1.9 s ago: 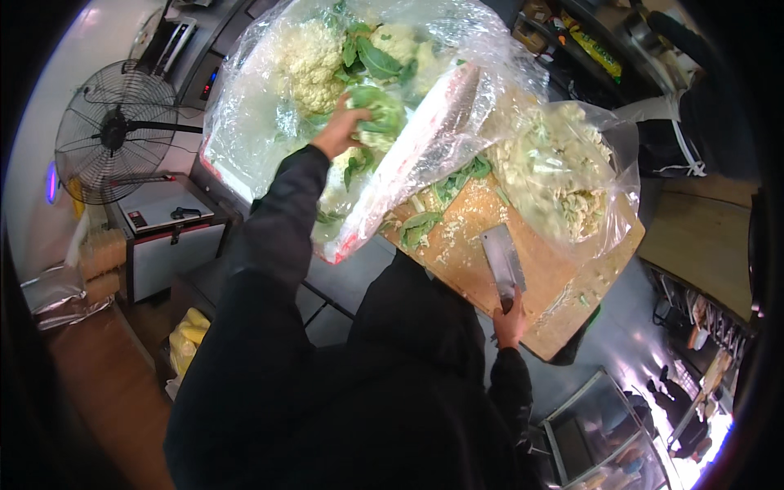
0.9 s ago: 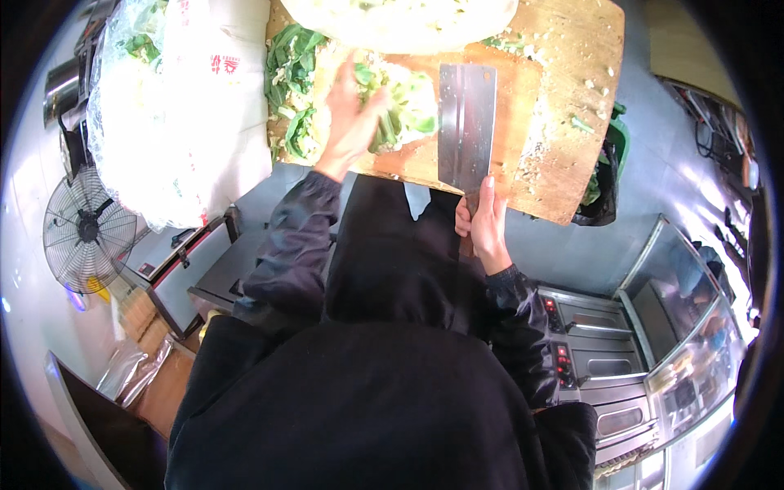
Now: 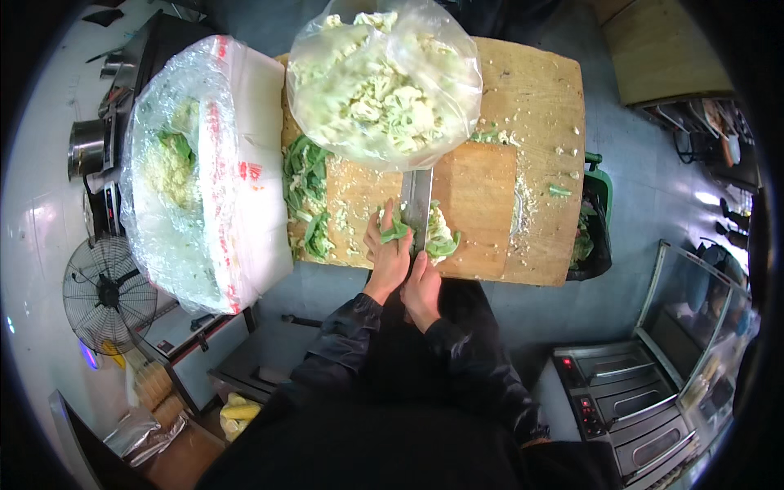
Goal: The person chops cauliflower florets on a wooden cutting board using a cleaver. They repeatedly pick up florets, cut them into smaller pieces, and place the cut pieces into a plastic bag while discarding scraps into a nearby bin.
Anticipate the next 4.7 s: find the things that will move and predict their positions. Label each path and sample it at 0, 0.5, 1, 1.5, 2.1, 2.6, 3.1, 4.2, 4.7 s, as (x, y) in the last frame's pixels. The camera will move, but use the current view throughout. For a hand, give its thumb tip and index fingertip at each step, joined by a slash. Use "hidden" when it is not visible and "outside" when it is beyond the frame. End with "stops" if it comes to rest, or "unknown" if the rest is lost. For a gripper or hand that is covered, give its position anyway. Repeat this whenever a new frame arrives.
steel cleaver: (416, 208) (433, 202) (375, 258) (357, 213) (601, 279) (489, 239) (509, 223) (502, 232) (498, 226)
cauliflower half with stalk: hidden (382, 231) (370, 222) (337, 231) (373, 209) (363, 221) (471, 199) (381, 119) hidden
left hand: (411, 232)/(389, 204) (362, 222)/(366, 215) (360, 230)/(348, 225) (335, 230)/(326, 226) (543, 259)/(548, 241) (373, 227)/(357, 206) (468, 192)/(462, 183) (406, 129)/(385, 99) (376, 211)/(379, 188)
right hand: (421, 258)/(408, 270) (458, 229)/(449, 256) (394, 278)/(410, 284) (395, 247)/(402, 251) (599, 303)/(580, 312) (503, 277)/(500, 281) (518, 263)/(508, 277) (518, 268)/(515, 271) (512, 263)/(514, 262)

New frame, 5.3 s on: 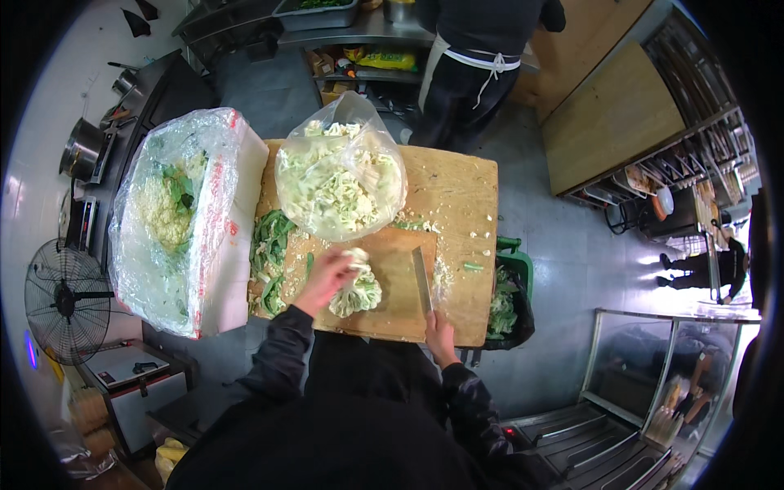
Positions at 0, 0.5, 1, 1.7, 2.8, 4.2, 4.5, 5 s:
steel cleaver: (423, 282) (433, 290) (441, 280) (428, 276) (380, 273) (380, 273) (380, 273) (414, 272)
leafy cauliflower head: (354, 285) (345, 279) (345, 279) (345, 279) (353, 277) (345, 267) (318, 253) (303, 259)
small cauliflower floret: (355, 257) (402, 265) (398, 266) (405, 266) hidden hidden hidden hidden
white cauliflower chunk: hidden hidden hidden hidden hidden hidden (378, 258) (353, 266)
left hand: (350, 257)/(349, 253) (398, 265)/(391, 261) (399, 263)/(393, 257) (415, 270)/(405, 261) (364, 312)/(349, 267) (354, 285)/(341, 256) (339, 270)/(308, 244) (357, 286)/(342, 257)
right hand: (429, 313)/(430, 314) (430, 319)/(426, 329) (429, 308)/(422, 318) (429, 303)/(426, 314) (360, 301)/(349, 267) (356, 285)/(355, 259) (366, 269)/(385, 249) (423, 321)/(431, 294)

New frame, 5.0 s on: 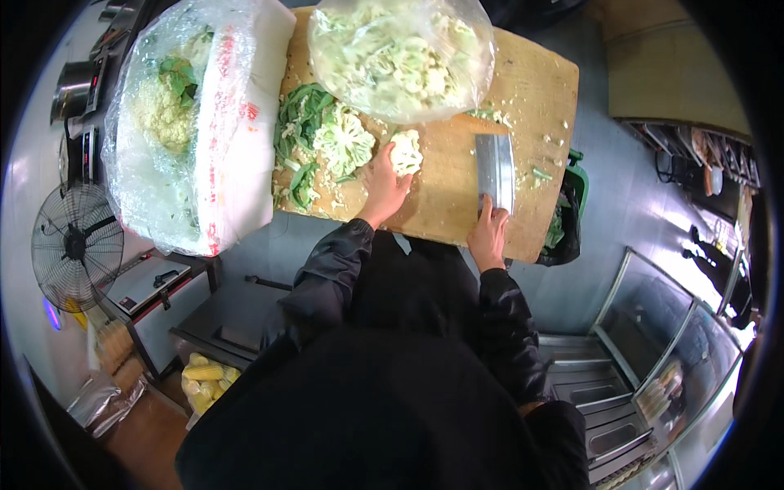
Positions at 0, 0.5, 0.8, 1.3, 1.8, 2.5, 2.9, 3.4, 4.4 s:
steel cleaver: (495, 175) (467, 209) (466, 207) (460, 182) (430, 175) (422, 189) (478, 208) (449, 205) (490, 188)
white cauliflower chunk: (405, 152) (418, 165) (417, 161) (400, 171) (403, 172) (392, 172) (434, 176) (429, 186) hidden
left hand: (408, 176)/(392, 141) (409, 194)/(411, 150) (406, 193)/(405, 149) (405, 187)/(389, 150) (410, 182)/(391, 150) (402, 174)/(385, 165) (443, 185)/(440, 159) (441, 197)/(443, 183) (391, 61)/(361, 23)
right hand: (477, 224)/(491, 195) (473, 241)/(476, 246) (471, 234)/(475, 236) (453, 203)/(457, 212) (432, 202)/(438, 214) (435, 222)/(441, 231) (490, 248)/(486, 256) (447, 237)/(438, 257) (475, 221)/(469, 231)

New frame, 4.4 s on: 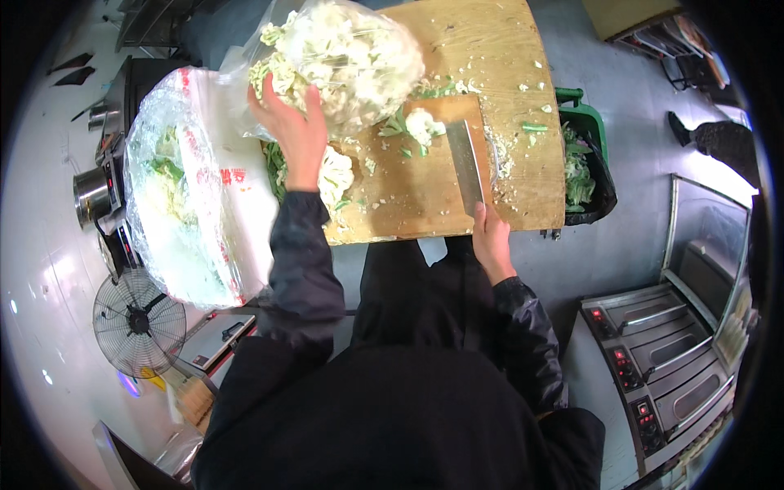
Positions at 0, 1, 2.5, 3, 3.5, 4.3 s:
steel cleaver: (466, 168) (453, 169) (454, 169) (455, 183) (401, 176) (401, 176)
clear plastic bag of cut florets: (331, 67) (326, 83) (326, 83) (326, 83) (328, 65) (308, 88)
white cauliflower floret: (423, 126) (415, 159) hidden hidden hidden hidden
left hand: (315, 90)/(270, 74) (414, 173)/(404, 153) (415, 139)/(415, 114) (342, 123)/(334, 104) (283, 69)/(256, 64) (323, 177)/(311, 149)
right hand: (478, 204)/(479, 215) (474, 205)/(480, 219) (472, 198)/(470, 216) (483, 225)/(490, 196) (335, 140)/(317, 120) (418, 194)/(412, 177)

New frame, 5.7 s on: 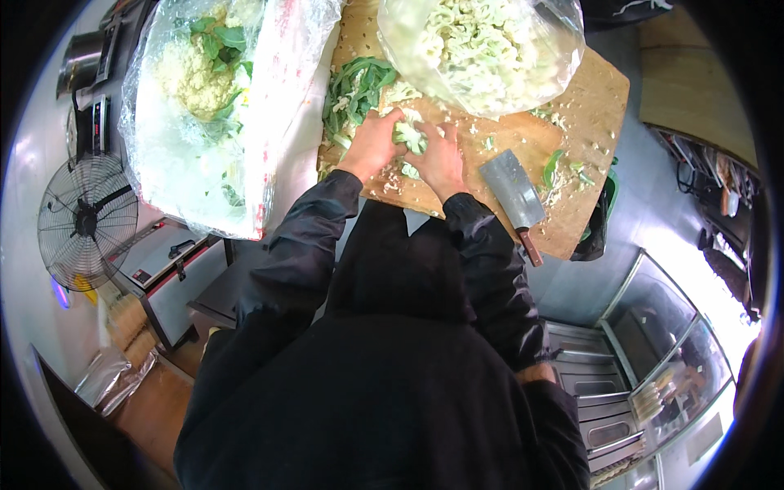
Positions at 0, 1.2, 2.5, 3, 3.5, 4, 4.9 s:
steel cleaver: (512, 192) (512, 192) (498, 157) (476, 169) (457, 163) (443, 150) (499, 160)
leafy cauliflower head: (408, 135) (447, 159) (460, 146) (436, 140) (421, 140) (414, 153) hidden
handful of chopped cauliflower: hidden hidden hidden hidden (453, 142) (453, 142) (474, 145)
left hand: (402, 148)/(401, 119) (456, 177)/(443, 135) (464, 157)/(449, 136) (443, 149)/(424, 130) (433, 150)/(414, 134) (433, 153)/(412, 148) (485, 170)/(485, 131)
right hand: (408, 155)/(418, 126) (460, 159)/(447, 148) (489, 197)/(482, 204) (492, 211)/(489, 215) (480, 193)/(488, 199) (464, 189)/(463, 198) (520, 189)/(511, 214)

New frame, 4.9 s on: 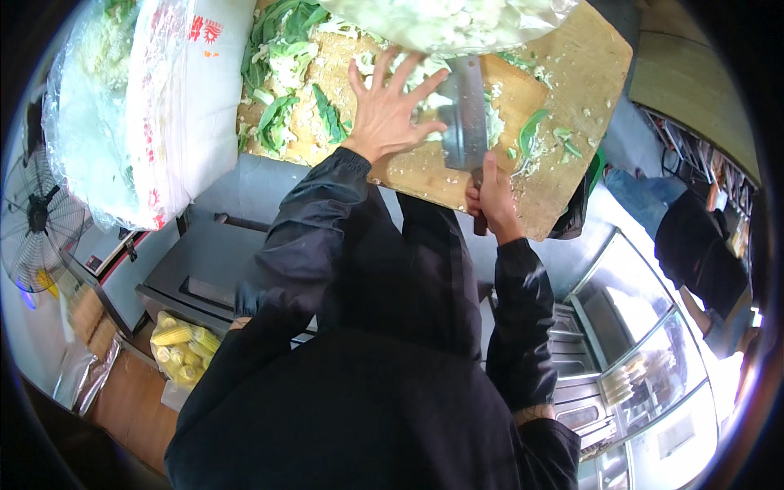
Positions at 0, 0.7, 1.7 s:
steel cleaver: (463, 116) (437, 109) (531, 170)
left hand: (445, 128)/(446, 79) (441, 123)/(453, 97) (381, 55)/(372, 38)
right hand: (490, 155)/(476, 184) (471, 161)/(452, 210) (525, 204)/(508, 208)

